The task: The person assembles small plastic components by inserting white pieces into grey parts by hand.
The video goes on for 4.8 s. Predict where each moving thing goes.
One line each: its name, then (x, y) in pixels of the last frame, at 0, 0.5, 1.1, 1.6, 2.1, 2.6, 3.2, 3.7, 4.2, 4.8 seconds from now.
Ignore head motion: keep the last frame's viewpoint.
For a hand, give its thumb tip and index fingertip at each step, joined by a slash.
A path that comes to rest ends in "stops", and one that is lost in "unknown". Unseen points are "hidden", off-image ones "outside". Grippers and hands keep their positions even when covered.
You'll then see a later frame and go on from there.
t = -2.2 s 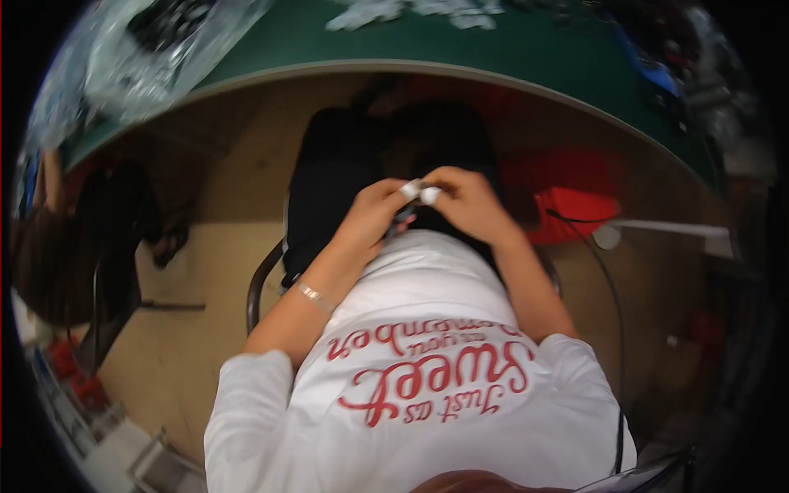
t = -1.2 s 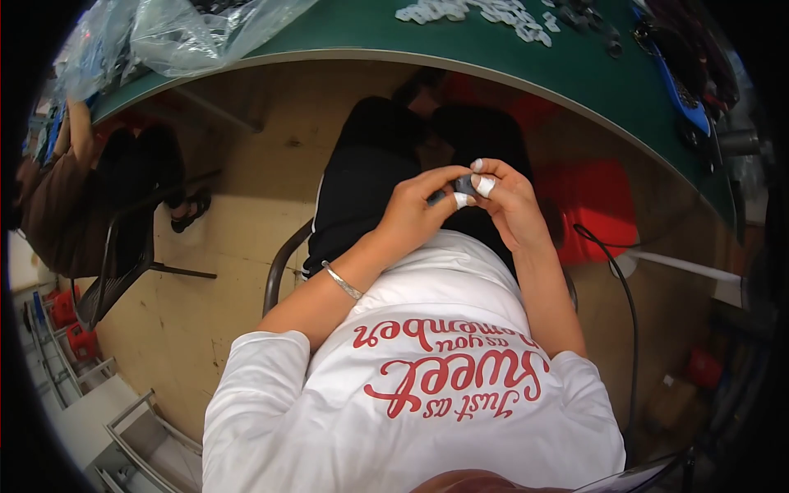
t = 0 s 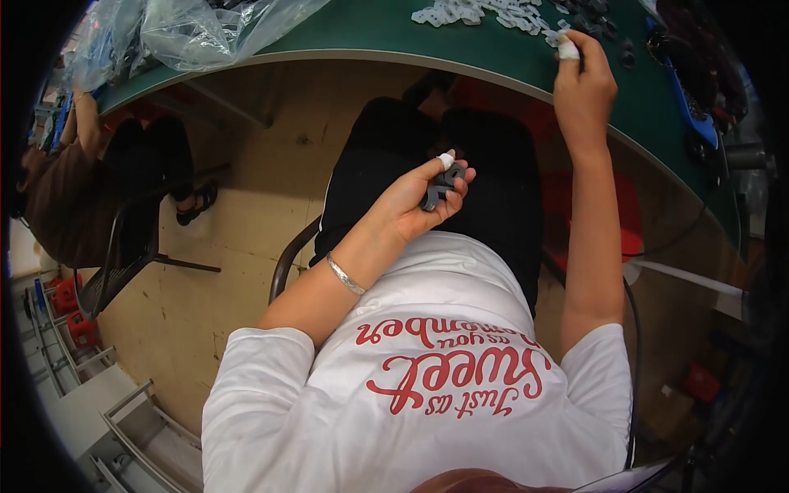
handful of grey plastic parts: (441, 186) (457, 213) (456, 199) (451, 196) (445, 191) (442, 190) (437, 192) (439, 193) (442, 195) (425, 175)
small white plastic insert: (555, 39) (476, 173) (484, 172) (478, 182) (480, 180) (473, 187) hidden hidden hidden hidden
grey plastic part: hidden hidden hidden hidden (474, 194) (467, 193) (457, 192) (477, 192) (470, 188) hidden
left hand: (447, 157)/(460, 164) (468, 192)/(470, 179) (466, 196)/(464, 184) (461, 186)/(462, 174) (466, 197)/(470, 179) (463, 196)/(467, 181) (455, 202)/(459, 184) (464, 191)/(468, 195) (471, 204)/(469, 177) outside
right hand: (565, 44)/(560, 30) (483, 172)/(472, 162) (490, 170)/(480, 158) (486, 185)/(482, 167) (487, 181)/(485, 172) (480, 192)/(479, 183) (478, 195)/(469, 185) (483, 201)/(481, 188) (485, 183)/(479, 172) (555, 51)/(547, 37)

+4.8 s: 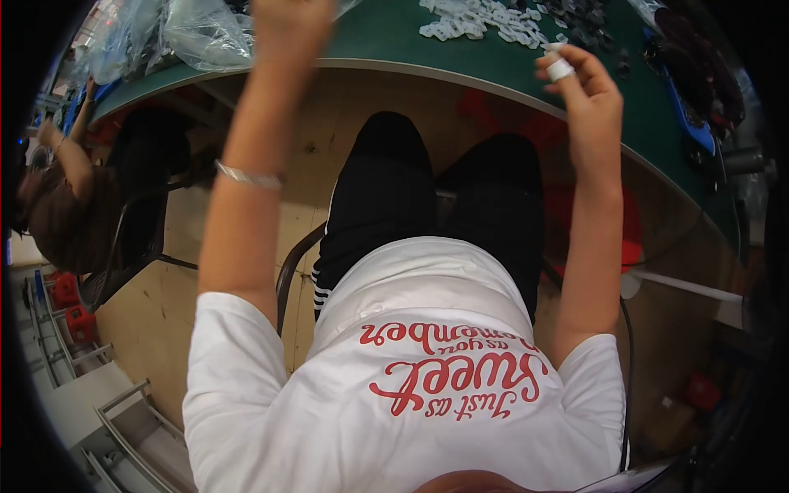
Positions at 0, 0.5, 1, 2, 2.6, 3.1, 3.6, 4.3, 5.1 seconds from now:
handful of grey plastic parts: (433, 176) (417, 156) (445, 217) (445, 224) (446, 232) (442, 228) (442, 226) (366, 35) (459, 180)
small white plastic insert: (550, 48) (575, 75) (475, 185) hidden hidden hidden hidden hidden hidden
grey plastic part: hidden hidden (462, 188) (464, 205) (470, 209) (464, 202) (471, 202) hidden hidden
left hand: outside (436, 122)/(449, 108) (448, 175)/(464, 191) (459, 195)/(466, 206) (467, 191)/(471, 211) (457, 191)/(464, 207) (459, 187)/(468, 206) outside/(398, 1) (463, 155)/(471, 155)
right hand: (555, 62)/(548, 49) (577, 81)/(577, 74) (480, 190)/(476, 175) (470, 202)/(464, 193) (481, 208)/(480, 203) (468, 207)/(469, 201) (469, 213)/(472, 202) (533, 77)/(534, 46) (584, 49)/(583, 39)

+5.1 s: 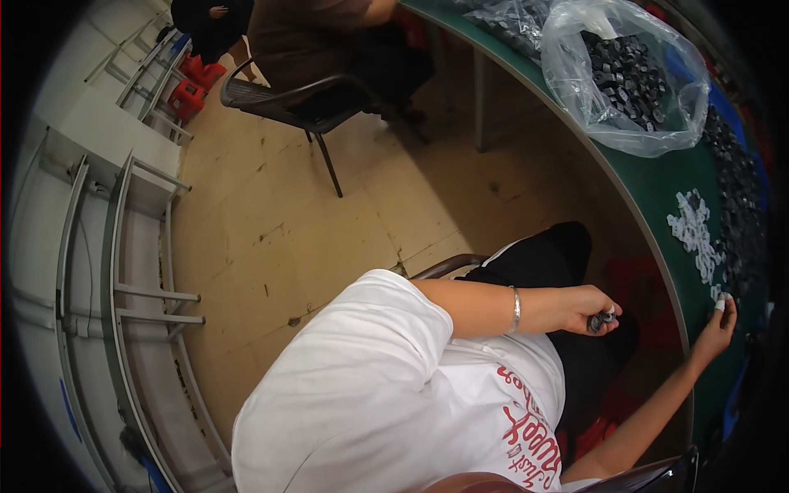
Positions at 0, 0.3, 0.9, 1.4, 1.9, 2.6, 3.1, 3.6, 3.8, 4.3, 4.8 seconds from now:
handful of grey plastic parts: (599, 320) (579, 321) hidden hidden hidden hidden hidden hidden hidden hidden hidden
small white plastic insert: (716, 293) (657, 315) (594, 322) hidden hidden hidden hidden hidden hidden hidden hidden
grey plastic part: hidden hidden (590, 323) (585, 325) (579, 333) (598, 343) (667, 299) hidden hidden hidden hidden
grey plastic part: hidden hidden (566, 327) (560, 327) (555, 328) (566, 335) (636, 277) (641, 181) (610, 289) (585, 318) (577, 323)
small white plastic insert: hidden hidden hidden hidden hidden hidden hidden hidden (719, 305) (606, 324) (598, 327)
left hand: (616, 308)/(619, 312) (602, 308)/(605, 311) (589, 312)/(595, 319) (585, 319)/(591, 318) (582, 322)/(586, 326) (604, 332)/(596, 347) (681, 279)/(665, 297) (670, 158)/(678, 165) (627, 260)/(629, 270) (591, 311)/(594, 314) (586, 306)/(587, 324)
right hand: (723, 303)/(727, 296) (659, 325)/(668, 309) (597, 330)/(601, 323) (591, 332)/(595, 324) (586, 337)/(583, 332) (593, 348)/(598, 342) (669, 326)/(680, 306) (715, 298)/(718, 288) (724, 310)/(728, 302) (613, 331)/(609, 320) (601, 333)/(605, 323)

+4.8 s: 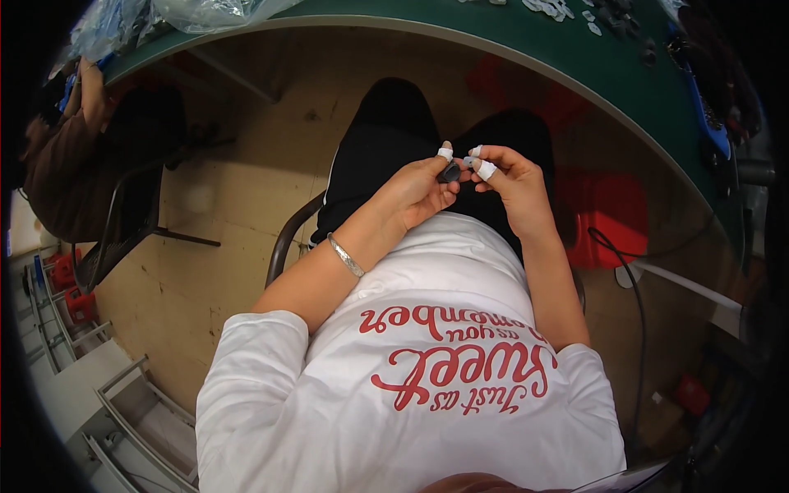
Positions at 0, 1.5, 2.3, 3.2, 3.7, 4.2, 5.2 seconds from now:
grey plastic part: (449, 174) (459, 166) (465, 171) (457, 172) (458, 177) (457, 178) (477, 170)
left hand: (442, 151)/(461, 165) (449, 164)/(457, 156) (451, 167)/(461, 160) (449, 166)/(456, 160) (447, 175)/(457, 168) (445, 175)/(455, 173) (468, 182)/(478, 160)
right hand: (478, 165)/(475, 151) (470, 171)/(473, 163) (478, 174)/(469, 164) (470, 174)/(470, 167) (472, 179)/(467, 173) (466, 186)/(462, 178) (491, 169)/(488, 157)

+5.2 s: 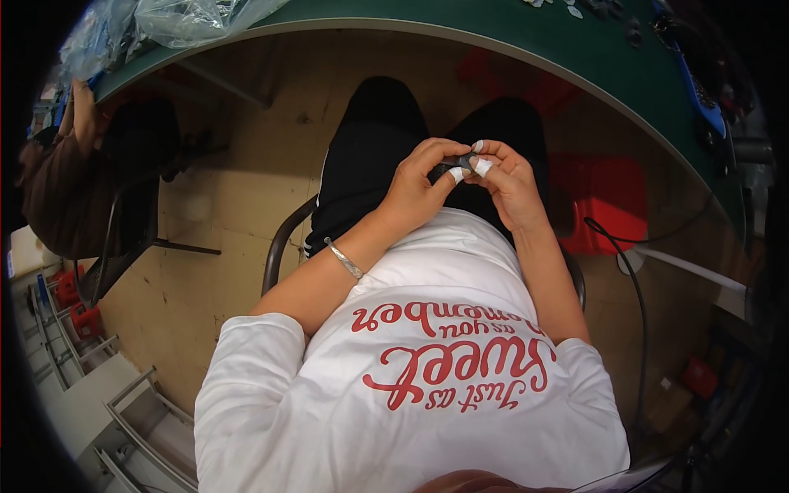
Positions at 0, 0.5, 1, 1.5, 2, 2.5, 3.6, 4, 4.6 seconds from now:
grey plastic part: hidden hidden hidden hidden outside (481, 137) (462, 162) (480, 170) (464, 159)
small white plastic insert: hidden hidden hidden hidden hidden hidden (467, 157) (485, 159) (471, 151)
left hand: (458, 174)/(466, 151) (456, 166)/(463, 142) outside outside outside (474, 119)/(481, 121) (447, 156)/(459, 155) (468, 162)/(479, 156) (451, 155)/(456, 145)
right hand: (480, 159)/(477, 148) (481, 150)/(473, 139) (624, 59)/(620, 49) (590, 13)/(586, 5) outside outside (477, 160)/(475, 153) (494, 160)/(493, 153) (480, 157)/(481, 150)

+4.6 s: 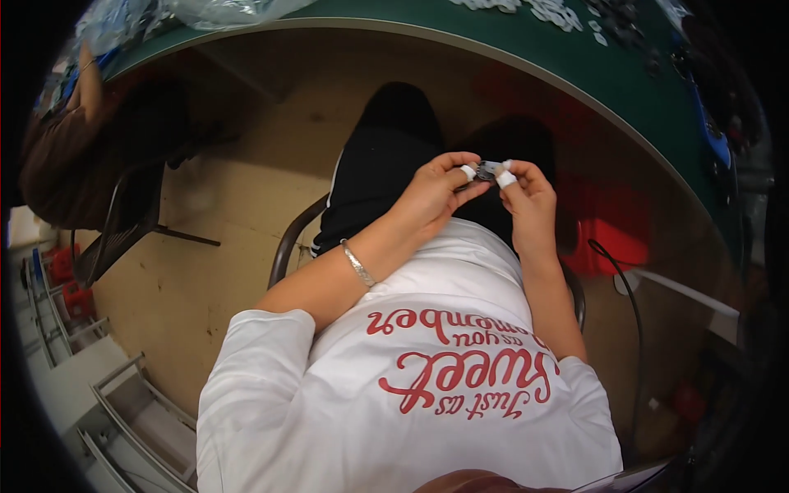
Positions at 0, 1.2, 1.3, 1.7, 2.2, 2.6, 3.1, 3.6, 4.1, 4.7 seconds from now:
grey plastic part: (485, 174) (473, 175) (474, 175) (483, 185) (490, 204) hidden hidden hidden hidden hidden
grey plastic part: hidden (450, 174) (450, 175) (459, 189) (469, 207) (463, 179) (455, 141) (472, 186) (476, 178) (474, 176)
small white plastic insert: hidden hidden hidden (503, 191) (511, 202) (507, 188) (502, 169) (479, 175) stops
left hand: (472, 169)/(477, 160) (472, 175)/(476, 167) (470, 172)/(476, 166) (477, 173)/(482, 176) (486, 186)/(491, 200) outside (446, 115)/(473, 127) (475, 149)/(481, 177) (469, 167)/(482, 172) (471, 178)/(476, 167)
right hand: (501, 173)/(501, 167) (493, 178)/(486, 173) (494, 177)/(488, 173) (490, 189)/(488, 179) (494, 206)/(491, 193) (518, 158)/(507, 145) (509, 171)/(506, 159) (491, 179)/(488, 166) (491, 182)/(490, 171) (487, 184)/(486, 173)

